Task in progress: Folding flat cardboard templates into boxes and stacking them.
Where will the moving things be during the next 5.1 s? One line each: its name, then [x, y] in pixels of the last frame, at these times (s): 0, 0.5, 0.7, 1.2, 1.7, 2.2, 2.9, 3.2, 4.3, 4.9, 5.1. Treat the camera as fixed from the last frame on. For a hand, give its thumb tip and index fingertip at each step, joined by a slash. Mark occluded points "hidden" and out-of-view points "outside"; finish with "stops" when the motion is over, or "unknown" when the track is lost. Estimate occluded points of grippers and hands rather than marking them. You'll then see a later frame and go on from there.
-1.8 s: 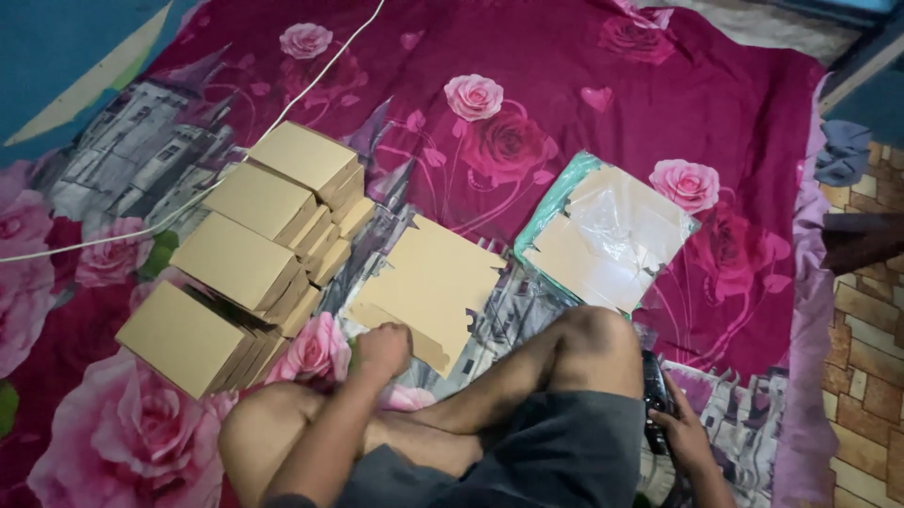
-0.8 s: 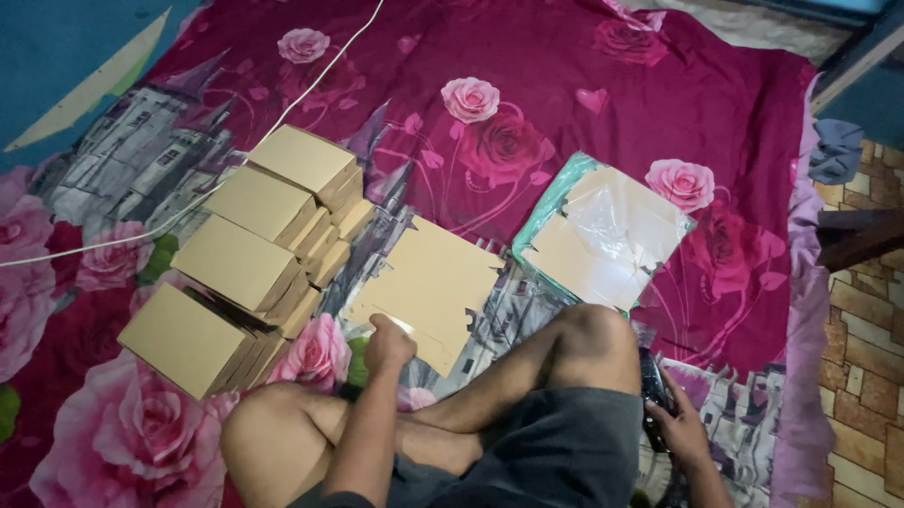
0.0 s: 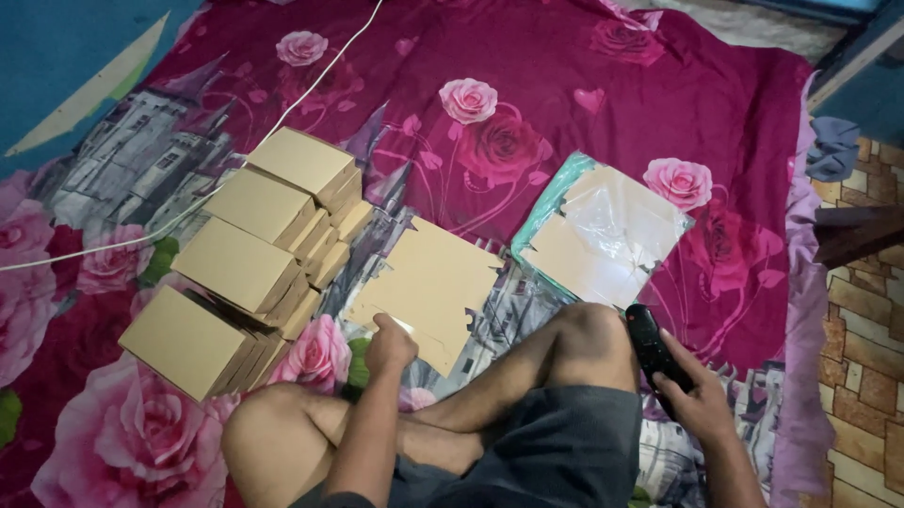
left hand: [404, 342]/[384, 329] [404, 342]/[385, 329] [405, 343]/[384, 328] [404, 344]/[385, 329] [407, 344]/[386, 330] [406, 343]/[386, 328] [407, 342]/[386, 326] [407, 337]/[376, 330] [401, 333]/[405, 323] [394, 334]/[380, 327] [392, 333]/[378, 329]

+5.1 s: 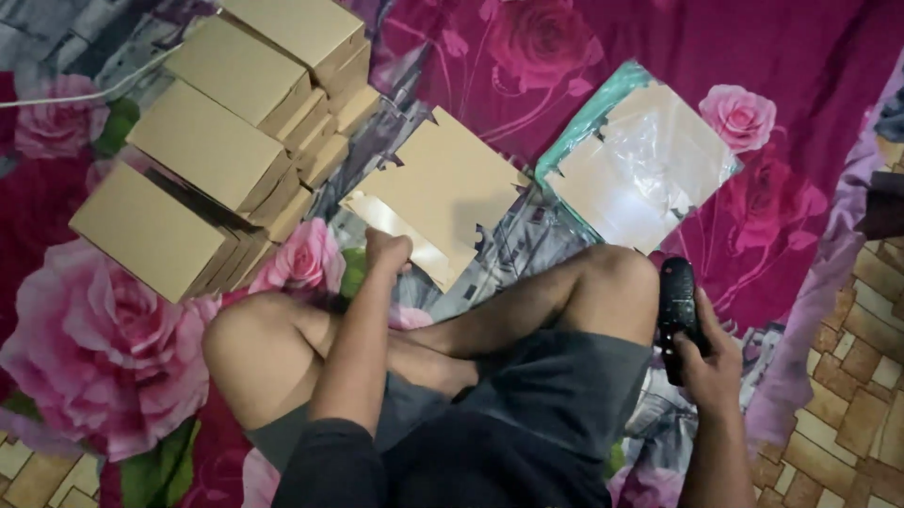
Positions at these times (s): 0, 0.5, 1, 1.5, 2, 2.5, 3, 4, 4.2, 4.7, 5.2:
tan cardboard box template: [436, 196] [438, 196] [441, 204] [410, 218] [422, 227] [414, 210] [430, 209] [435, 203] stops
left hand: [399, 244]/[383, 237] [401, 242]/[386, 237] [396, 251]/[390, 229] [363, 207]/[359, 184] [407, 221]/[391, 176] [380, 188]/[384, 161] [443, 237]/[430, 189] [461, 236]/[424, 194] stops

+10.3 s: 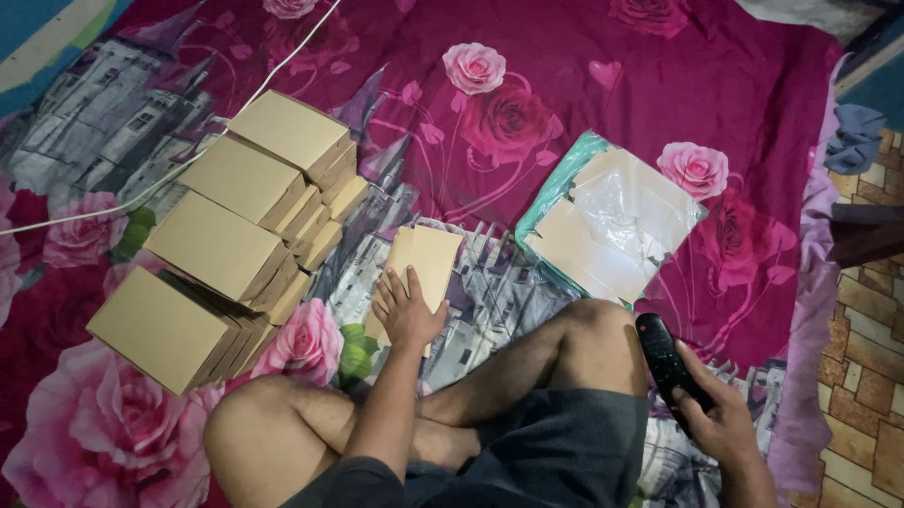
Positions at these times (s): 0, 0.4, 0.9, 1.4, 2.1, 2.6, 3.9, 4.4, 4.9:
black remote control: [670, 373] [679, 373] [688, 380] [690, 374] [693, 377] [694, 377] [678, 337] [670, 326] [682, 352]
left hand: [443, 306]/[407, 269] [443, 305]/[407, 269] [412, 281]/[393, 257] [392, 303]/[379, 296] [390, 301]/[379, 294] [391, 301]/[379, 292] [382, 302]/[378, 297] [426, 331]/[421, 297] [425, 337]/[422, 294]
right hand: [683, 401]/[680, 347] [688, 403]/[690, 350] [698, 407]/[702, 355] [700, 400]/[705, 350] [702, 404]/[708, 352] [704, 405]/[710, 351] [670, 339]/[678, 318] [658, 321]/[673, 330] [667, 350]/[681, 362]

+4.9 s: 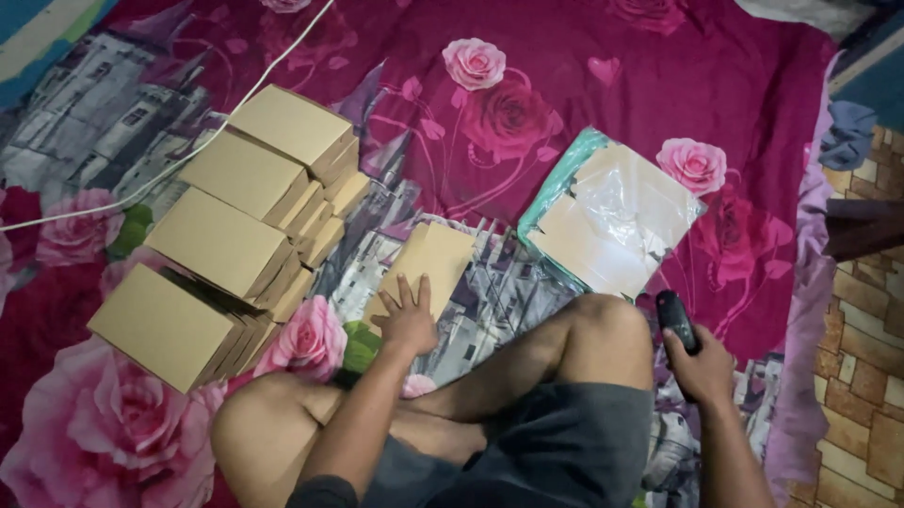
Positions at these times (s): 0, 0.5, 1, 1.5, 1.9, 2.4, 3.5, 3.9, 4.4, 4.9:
tan cardboard box template: [422, 278] [424, 276] [424, 277] [422, 277] [422, 276] [422, 267] [442, 254] [434, 253] [417, 255] [418, 254]
black remote control: [681, 339] [666, 365] [670, 366] [677, 368] [683, 375] hidden [719, 377] stops
left hand: [427, 326]/[424, 284] [426, 330]/[428, 280] [429, 327]/[429, 280] [425, 328]/[428, 281] [424, 329]/[426, 281] [381, 288]/[387, 259] [441, 336]/[434, 336] [416, 332]/[409, 303] [422, 336]/[404, 308] [416, 345]/[402, 317]
right hand: [666, 337]/[679, 348] [655, 368]/[668, 362] [659, 364]/[672, 360] [670, 366]/[682, 363] [677, 374]/[691, 370] [703, 267]/[712, 256] [438, 310]/[419, 293] [421, 332]/[423, 319] [438, 333]/[429, 308] [476, 330]/[460, 301]

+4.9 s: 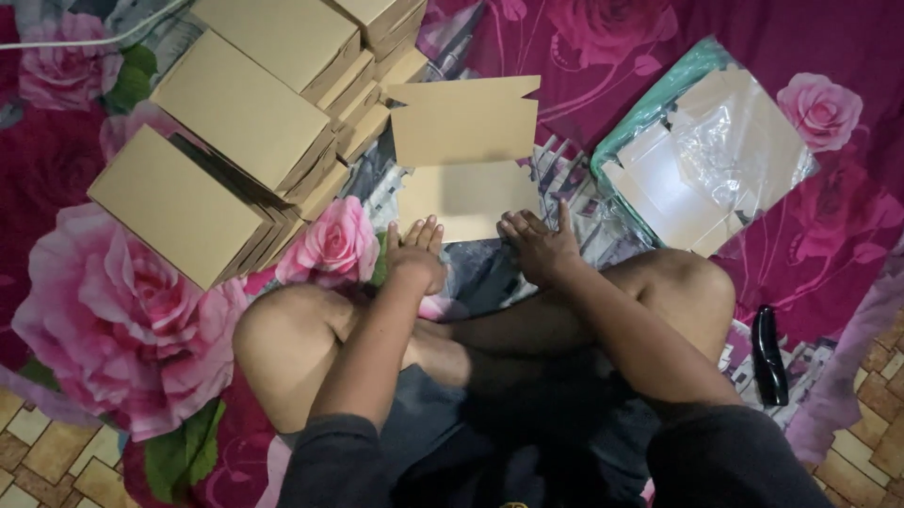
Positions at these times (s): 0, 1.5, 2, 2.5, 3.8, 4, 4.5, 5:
tan cardboard box template: [466, 161] [462, 170] [460, 159] [461, 153] [462, 158] [464, 156] [472, 145] [497, 212]
left hand: [448, 262]/[436, 228] [442, 241]/[449, 219] [444, 205]/[441, 199] [442, 184]/[443, 163] [441, 209]/[442, 172] [431, 211]/[437, 172] [445, 201]/[455, 170] [456, 207]/[471, 213]
right hand: [515, 258]/[503, 223] [504, 231]/[491, 212] [503, 197]/[492, 188] [509, 178]/[482, 156] [497, 203]/[482, 168] [504, 198]/[488, 167] [476, 199]/[475, 189] [515, 221]/[528, 211]

